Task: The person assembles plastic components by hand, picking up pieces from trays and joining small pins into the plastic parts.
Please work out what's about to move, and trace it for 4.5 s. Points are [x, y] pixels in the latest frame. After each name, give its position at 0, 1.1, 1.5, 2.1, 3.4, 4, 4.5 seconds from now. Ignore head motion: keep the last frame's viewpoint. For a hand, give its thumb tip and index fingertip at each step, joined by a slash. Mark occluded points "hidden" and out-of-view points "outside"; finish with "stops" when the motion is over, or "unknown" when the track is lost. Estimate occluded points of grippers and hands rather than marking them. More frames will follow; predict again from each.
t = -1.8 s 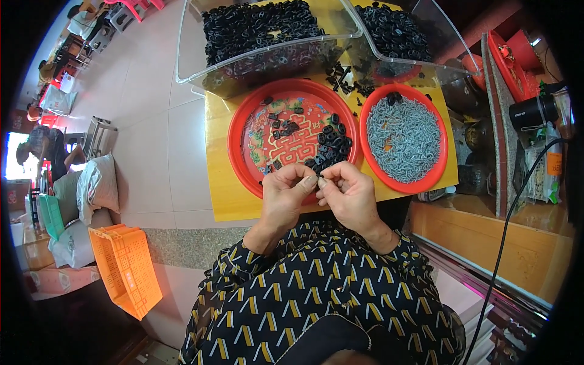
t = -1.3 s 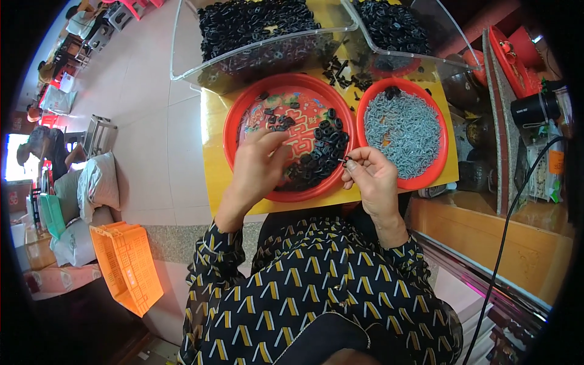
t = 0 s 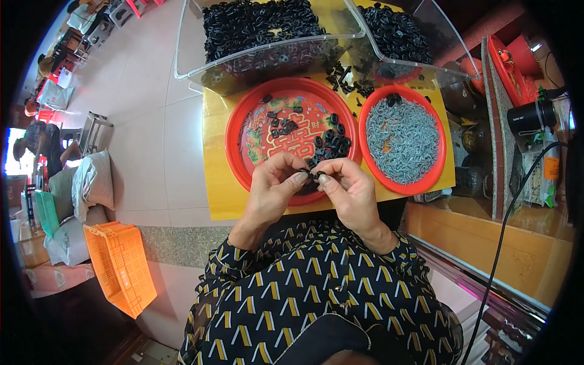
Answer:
black oval plastic shell: [304, 173] [302, 175] [305, 176] [310, 177] [316, 180] hidden hidden
right hand: [323, 178]/[320, 171] [318, 177]/[320, 175] [320, 177]/[322, 175] [318, 179]/[321, 176] [324, 180]/[319, 176] [353, 130]/[347, 129] [284, 159]/[282, 154]

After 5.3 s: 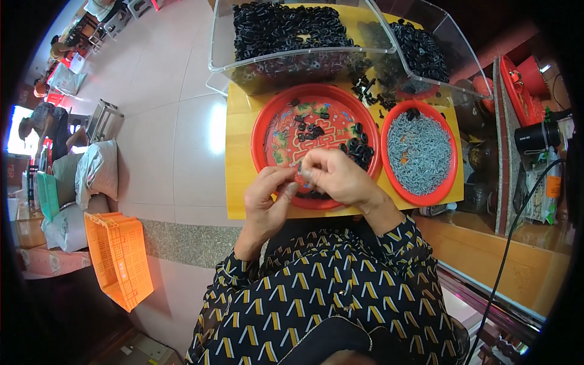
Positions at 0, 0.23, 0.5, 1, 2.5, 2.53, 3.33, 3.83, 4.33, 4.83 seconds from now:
small black plastic insert: [302, 167] [302, 167] [302, 167] hidden [344, 182] [344, 182] [341, 184] [344, 182] [371, 175] [366, 179]
left hand: [295, 184]/[294, 173] [303, 186]/[301, 178] [289, 182]/[287, 181] [285, 179]/[284, 177] [327, 177]/[324, 161] [327, 177]/[324, 161] [332, 182]/[328, 171] [339, 181]/[335, 175] [343, 151]/[338, 144] [334, 161]/[330, 160]
right hand: [306, 170]/[307, 172] [306, 176]/[307, 178] [309, 161]/[308, 160] [305, 171]/[305, 163] [345, 185]/[344, 181] [345, 186]/[344, 181] [341, 187]/[343, 185] [344, 185]/[344, 184] [374, 176]/[374, 174] [369, 181]/[366, 177]

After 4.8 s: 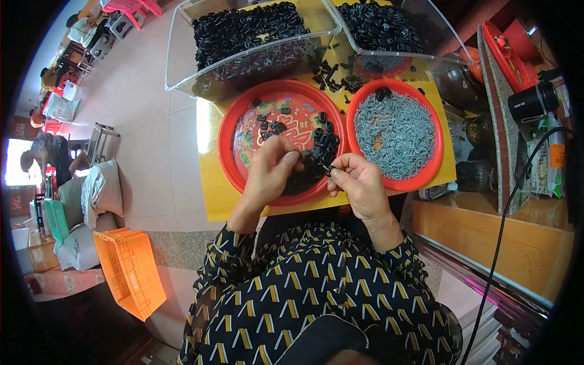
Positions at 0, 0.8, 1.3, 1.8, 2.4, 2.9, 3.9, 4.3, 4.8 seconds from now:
small black plastic insert: [330, 170] [296, 174] [299, 175] [299, 174] [298, 176] [295, 177] [295, 173] [295, 174] hidden
black oval plastic shell: [300, 156] [282, 174] [284, 174] [287, 174] [290, 175] [291, 176] [292, 174] [291, 174] hidden
left hand: [298, 155]/[294, 154] [278, 181]/[281, 162] [284, 181]/[287, 163] [286, 180]/[288, 163] [289, 182]/[291, 166] [288, 181]/[291, 165] [292, 181]/[293, 163] [289, 181]/[290, 164] [252, 162]/[249, 151]
right hand: [334, 171]/[332, 168] [298, 177]/[298, 173] [300, 179]/[301, 174] [300, 178]/[302, 174] [299, 179]/[299, 174] [299, 177]/[297, 172] [299, 173]/[297, 167] [303, 172]/[297, 171] [387, 41]/[371, 39]

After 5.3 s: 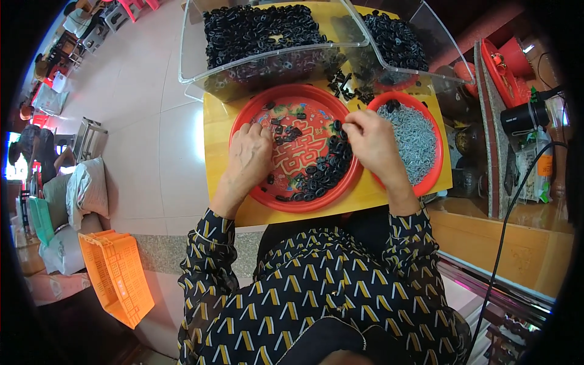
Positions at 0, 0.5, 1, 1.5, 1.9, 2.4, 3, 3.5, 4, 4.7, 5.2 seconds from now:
small black plastic insert: [301, 116] [301, 116] [306, 144] [310, 174] [322, 181] [317, 186] [315, 188] [317, 190] [319, 191] [322, 193] [324, 185]
left hand: [264, 149]/[265, 140] [265, 159]/[270, 149] [281, 168]/[279, 168] [304, 177]/[303, 175] [300, 176]/[301, 172] [300, 183]/[299, 172] [302, 186]/[301, 175] [304, 187]/[300, 176] [305, 189]/[303, 179] [312, 193]/[313, 189] [309, 185]/[309, 172]
right hand: [349, 125]/[350, 120] [316, 120]/[310, 116] [315, 127]/[315, 120] [311, 177]/[311, 169] [322, 181]/[323, 181] [317, 188]/[319, 182] [317, 190]/[319, 184] [319, 191]/[321, 185] [320, 191]/[323, 186] [321, 195]/[323, 192] [323, 187]/[324, 182]

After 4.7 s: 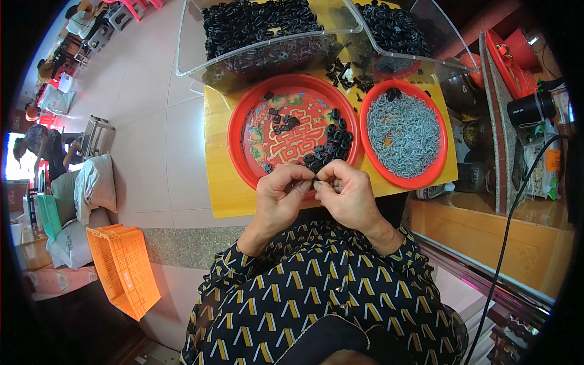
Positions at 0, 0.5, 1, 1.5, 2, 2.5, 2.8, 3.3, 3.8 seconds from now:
small black plastic insert: [316, 180] [318, 172] [320, 172] [323, 175] [329, 168] [327, 172] [330, 169] [350, 166] [346, 166]
left hand: [308, 182]/[309, 177] [305, 174]/[306, 160] [309, 174]/[311, 171] [315, 177]/[319, 178] [318, 175]/[321, 164] [318, 172]/[321, 174] [319, 168]/[324, 169] [333, 112]/[328, 107] [312, 138]/[311, 132]
right hand: [317, 183]/[320, 180] [320, 175]/[321, 170] [321, 177]/[323, 172] [324, 179]/[329, 176] [332, 172]/[334, 168] [329, 175]/[332, 170] [332, 173]/[333, 169] [352, 169]/[350, 163] [350, 168]/[347, 164]

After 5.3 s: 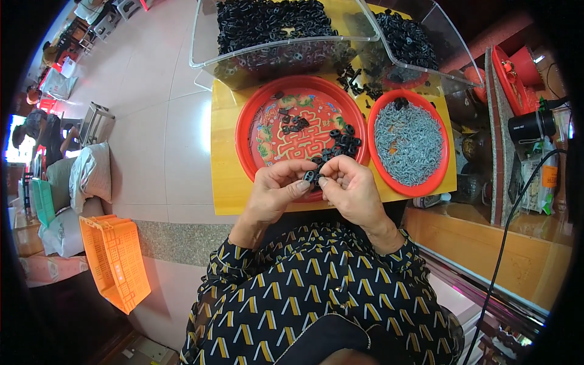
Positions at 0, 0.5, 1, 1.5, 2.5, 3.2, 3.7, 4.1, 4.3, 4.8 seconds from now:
small black plastic insert: [319, 178] [318, 177] [328, 170] hidden hidden [308, 143] stops
black oval plastic shell: [310, 176] [310, 175] [302, 169] [302, 161] hidden [279, 159] [279, 157] [287, 163] [292, 165] [301, 174]
thin metal pick: hidden hidden hidden hidden hidden hidden hidden hidden [308, 171] [311, 184]
left hand: [308, 184]/[312, 165] [310, 184]/[313, 164] [301, 173]/[303, 158] [300, 167]/[305, 151] [292, 170]/[297, 150] [282, 165]/[281, 148] [280, 164]/[281, 147] [285, 171]/[289, 153] [289, 173]/[296, 154] [301, 183]/[305, 162]
right hand: [321, 179]/[321, 174] [319, 178]/[319, 172] [330, 174]/[326, 167] [333, 170]/[328, 162] [331, 148]/[328, 140] [356, 90]/[357, 88] [366, 97]/[365, 94] [330, 169]/[329, 168] [326, 179]/[324, 179] [320, 186]/[323, 185]

